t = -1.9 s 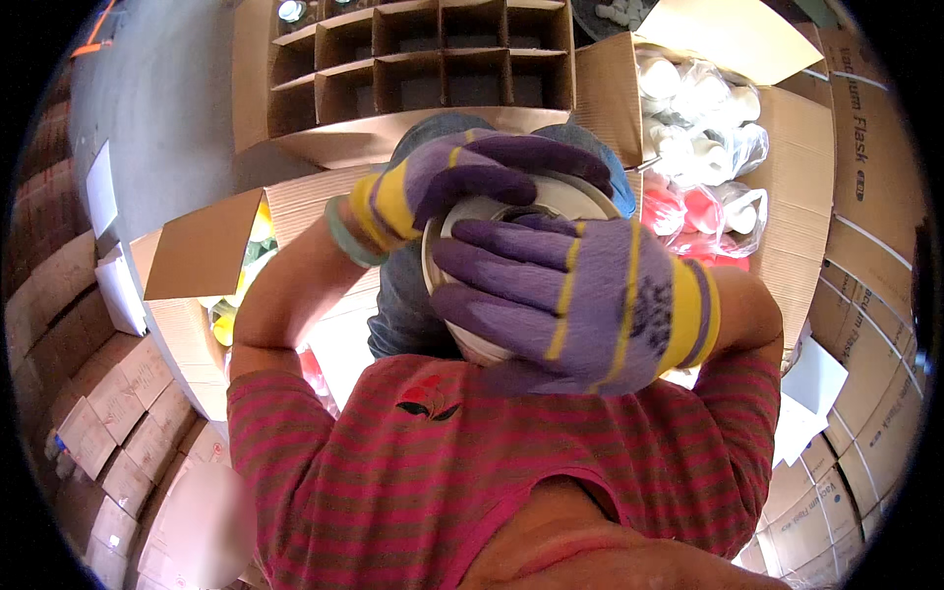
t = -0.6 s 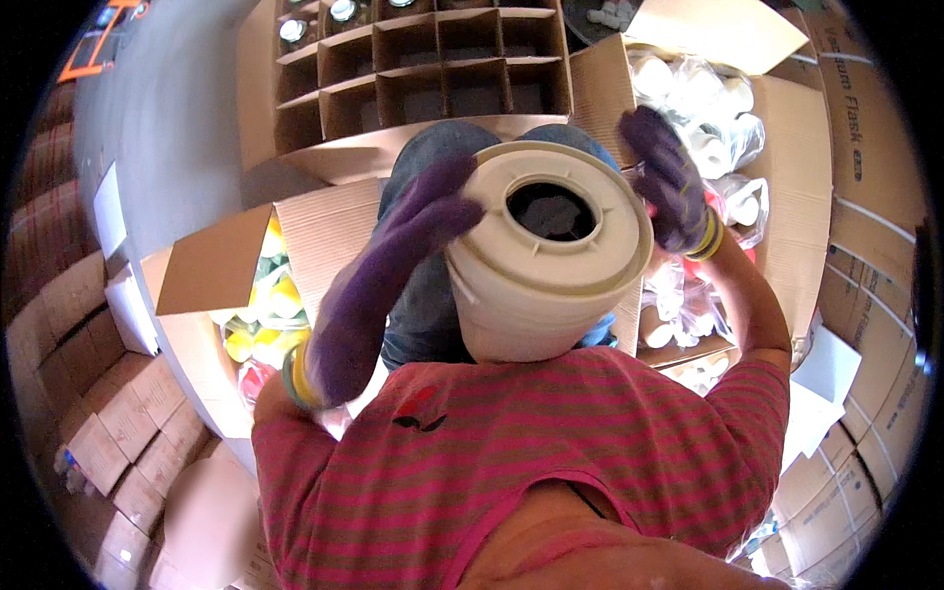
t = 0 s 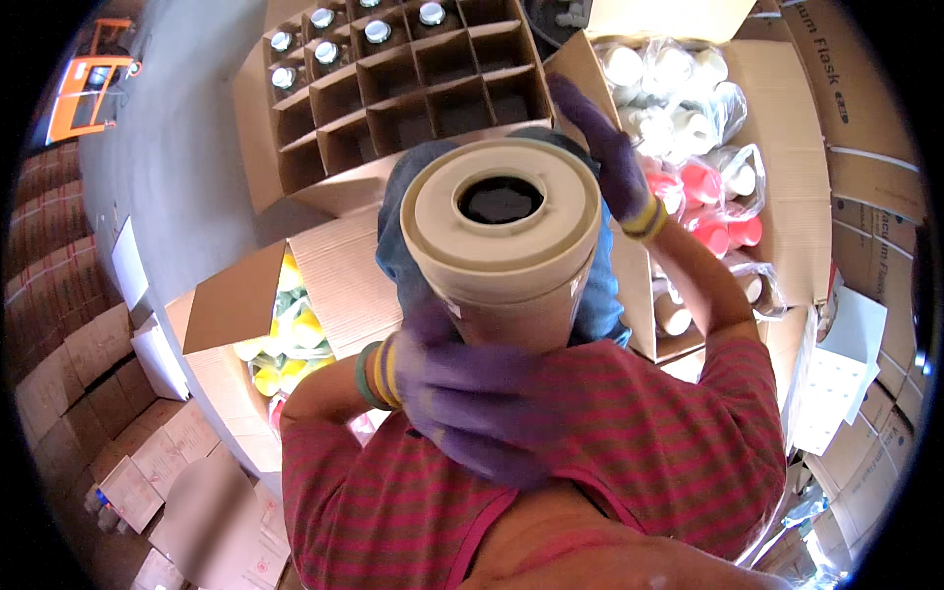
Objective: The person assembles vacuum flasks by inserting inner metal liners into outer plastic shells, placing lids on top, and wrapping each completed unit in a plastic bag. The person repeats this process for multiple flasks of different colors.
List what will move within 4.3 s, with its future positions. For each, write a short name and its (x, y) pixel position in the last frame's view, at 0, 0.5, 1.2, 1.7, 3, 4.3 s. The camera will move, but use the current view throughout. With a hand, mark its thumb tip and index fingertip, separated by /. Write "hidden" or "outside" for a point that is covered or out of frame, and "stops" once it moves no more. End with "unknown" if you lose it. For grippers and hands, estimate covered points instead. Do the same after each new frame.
cream ring-shaped flask lid: (500, 206) (422, 40) (372, 59) (352, 65) (354, 109) (354, 109)
shiny silver flask liner: hidden hidden hidden hidden (399, 16) (509, 243)
left hand: (498, 268)/(449, 167) (388, 72)/(372, 34) (369, 71)/(330, 61) (360, 77)/(331, 73) (402, 62)/(380, 33) (467, 204)/(472, 128)
right hand: (597, 143)/(542, 105) (464, 49)/(451, 4) (403, 70)/(395, 26) (362, 82)/(370, 45) (460, 64)/outside (549, 258)/(496, 208)

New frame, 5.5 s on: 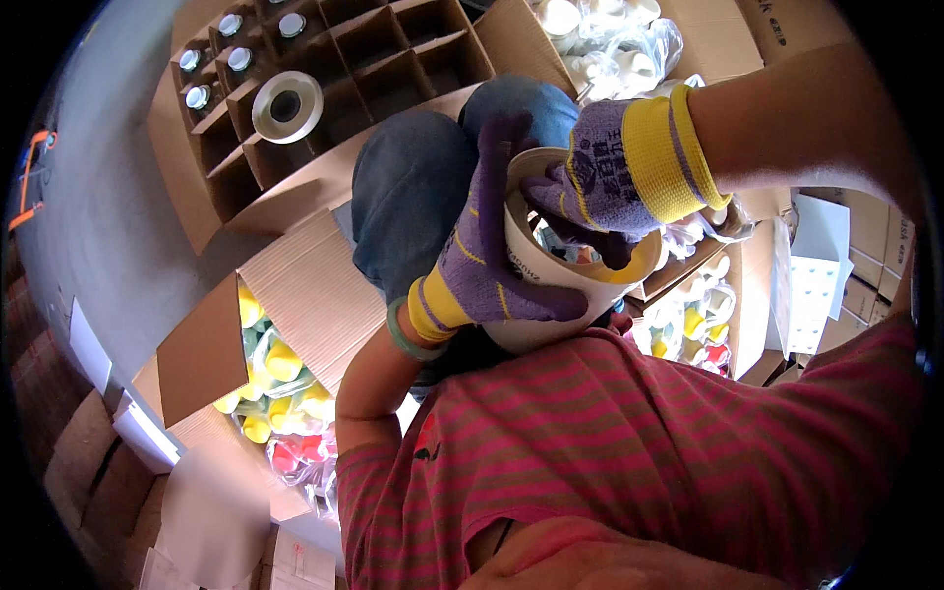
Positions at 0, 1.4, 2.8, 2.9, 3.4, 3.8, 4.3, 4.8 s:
cream plastic flask shell: (561, 288) (559, 293) (568, 293) (580, 276) (580, 276) (551, 280) (552, 266) (585, 299)
cream ring-shaped flask lid: (286, 106) (475, 136) (424, 158) (444, 140) (433, 130) (396, 149) (403, 157) (430, 145)
left hand: (566, 316)/(498, 125) (325, 146)/(324, 65) (416, 129)/(426, 68) (445, 139)/(467, 79) (429, 116)/(447, 64) (419, 120)/(432, 74) (406, 136)/(428, 85) (321, 206)/(411, 70)
right hand: (594, 203)/(572, 187) (652, 172)/(599, 94) (605, 158)/(561, 129) (583, 128)/(543, 117) (619, 126)/(549, 110) (635, 162)/(561, 130) (643, 162)/(563, 143) (641, 155)/(524, 139)

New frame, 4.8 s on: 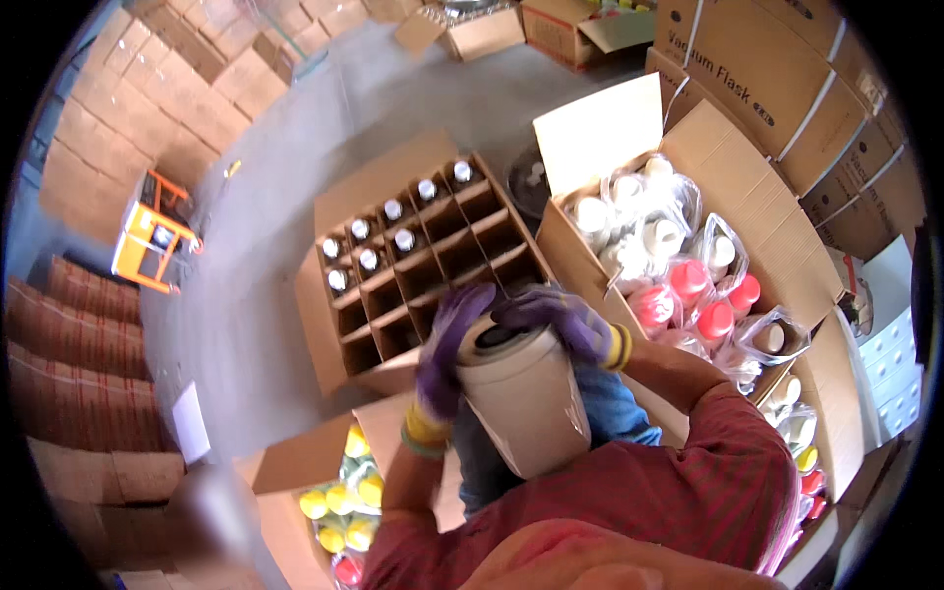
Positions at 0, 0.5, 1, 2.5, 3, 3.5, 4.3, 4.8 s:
cream plastic flask shell: (528, 410) (522, 403) (527, 399) (550, 487) (555, 482) (562, 451) (565, 455) (578, 462)
cream ring-shaped flask lid: (501, 339) (484, 342) (484, 341) (554, 444) (543, 418) (582, 362) (575, 371) (594, 381)
small metal tightening tool: hidden hidden hidden (494, 386) (514, 389) hidden hidden (594, 388)
left hand: (394, 356)/(451, 292) (423, 322)/(466, 286) (429, 338)/(451, 306) (481, 460)/(488, 440) (493, 484)/(489, 403) (565, 435)/(517, 333) (558, 449)/(523, 358) (559, 465)/(540, 361)
right hand: (569, 319)/(513, 326) (565, 315)/(521, 315) (586, 282)/(577, 252) (562, 411)/(523, 431) (565, 399)/(540, 415) (542, 358)/(557, 339) (574, 373)/(561, 351) (612, 373)/(589, 361)

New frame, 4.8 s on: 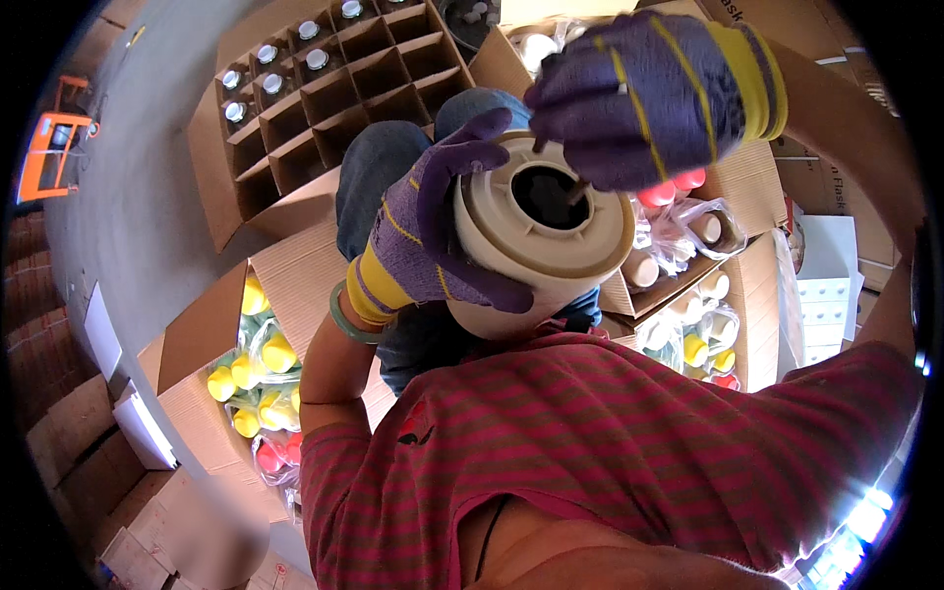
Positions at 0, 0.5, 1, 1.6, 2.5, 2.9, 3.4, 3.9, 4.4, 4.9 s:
cream plastic flask shell: (524, 302) (508, 284) (523, 262) (473, 233) (464, 229) (464, 229) (464, 229) (464, 229) (433, 182) (322, 215)
cream ring-shaped flask lid: (547, 204) (526, 187) (545, 178) (469, 165) (450, 137) (450, 137) (450, 137) (450, 137) hidden hidden
clear plastic bag: hidden hidden hidden hidden (453, 50) (472, 62) (439, 89) (433, 100) (416, 155) (293, 225)
left hand: (513, 299)/(498, 153) (521, 269)/(485, 149) (567, 243)/(524, 144) (494, 194)/(449, 112) (381, 109)/(372, 78) (363, 178)/(362, 164) (333, 193)/(324, 160) (396, 219)/(363, 192) (464, 327)/(442, 301) (430, 294)/(412, 282)
right hand: (598, 177)/(574, 153) (525, 183)/(526, 167) (537, 117)/(549, 101) (521, 116)/(528, 99) (467, 79)/(462, 62) (532, 105)/(533, 119) (509, 116)/(515, 82) (547, 152)/(545, 132) (522, 247)/(516, 233) (403, 212)/(375, 173)

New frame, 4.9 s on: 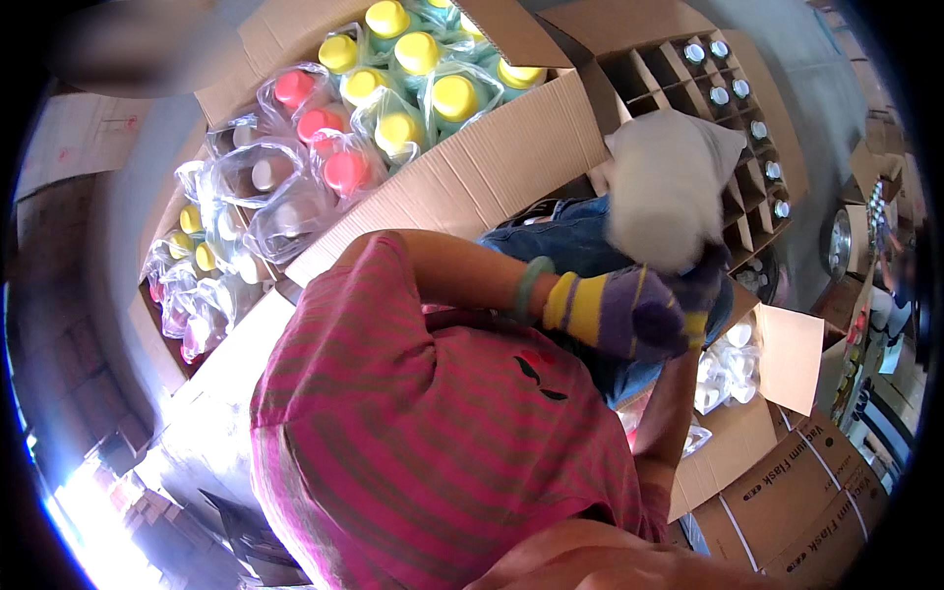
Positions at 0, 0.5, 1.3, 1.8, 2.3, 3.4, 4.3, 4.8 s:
cream plastic flask shell: (667, 192) (648, 158) (664, 182) (568, 158) (629, 173) (640, 183) (620, 163) (584, 113)
clear plastic bag: (671, 170) (636, 149) (655, 172) (544, 154) (622, 171) (640, 181) (620, 161) (595, 135)
teal flask with yellow cap: (454, 102) (454, 102) (446, 100) outside (445, 72) (435, 99) (457, 94) (457, 94)
left hand: (661, 346)/(669, 329) (387, 150)/(384, 135) (413, 53)/(422, 51) outside (435, 22)/(446, 0) (399, 144)/(402, 140) (396, 69)/(397, 56) (397, 52)/(385, 43)
right hand: (655, 260)/(689, 237) (668, 199)/(698, 171) (704, 221)/(731, 201) (616, 164)/(640, 148) (705, 219)/(696, 189) (691, 223)/(701, 206) (659, 206)/(683, 185) (606, 164)/(637, 139)

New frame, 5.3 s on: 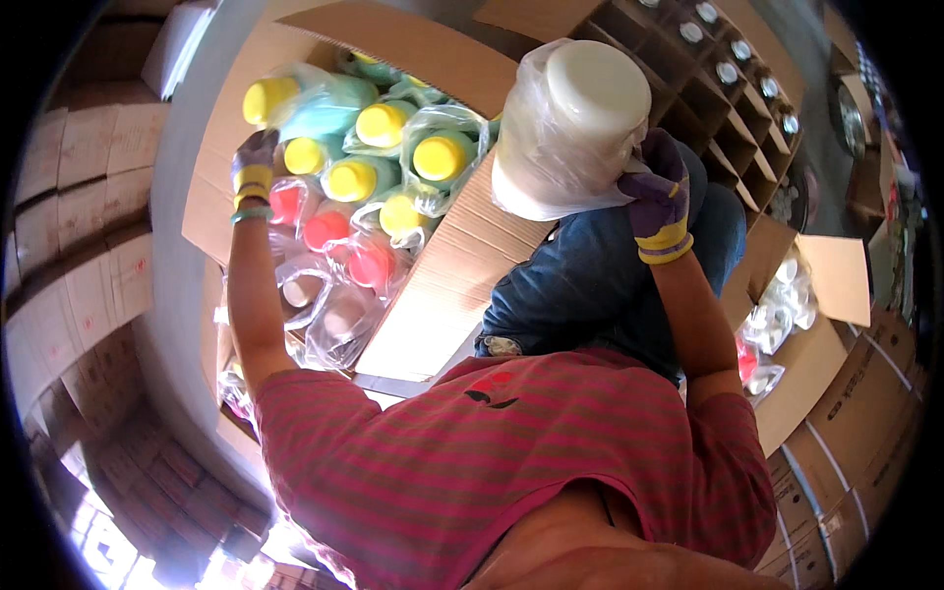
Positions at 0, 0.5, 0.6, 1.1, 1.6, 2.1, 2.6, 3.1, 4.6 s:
cream plastic flask shell: (568, 133) (569, 149) (561, 149) (539, 126) (360, 112) (369, 122) (378, 132) (378, 132) hidden
clear plastic bag: (561, 147) (555, 159) (548, 159) (525, 137) (363, 124) hidden hidden hidden hidden
teal flask with yellow cap: (383, 125) (380, 127) (378, 125) (303, 130) (176, 281) (179, 344) (769, 303) (766, 302) (757, 327)
clear plastic bag: hidden (375, 143) (373, 143) (314, 127) (176, 255) (266, 234) (764, 389) (713, 319) (687, 383)
left hand: (280, 130)/(277, 129) (378, 152)/(348, 146) (375, 141)/(355, 136) (210, 175)/(219, 163) (106, 306)/(106, 280) (161, 308)/(147, 258) (687, 386)/(740, 168) (667, 287)/(709, 226) (763, 240)/(766, 243)
right hand: (630, 181)/(630, 138) (631, 193)/(634, 157) (625, 193)/(631, 160) (616, 173)/(615, 109) (386, 143)/(403, 121) (410, 198)/(411, 135) (739, 322)/(759, 278) (827, 394)/(845, 333) (720, 380)/(726, 358)

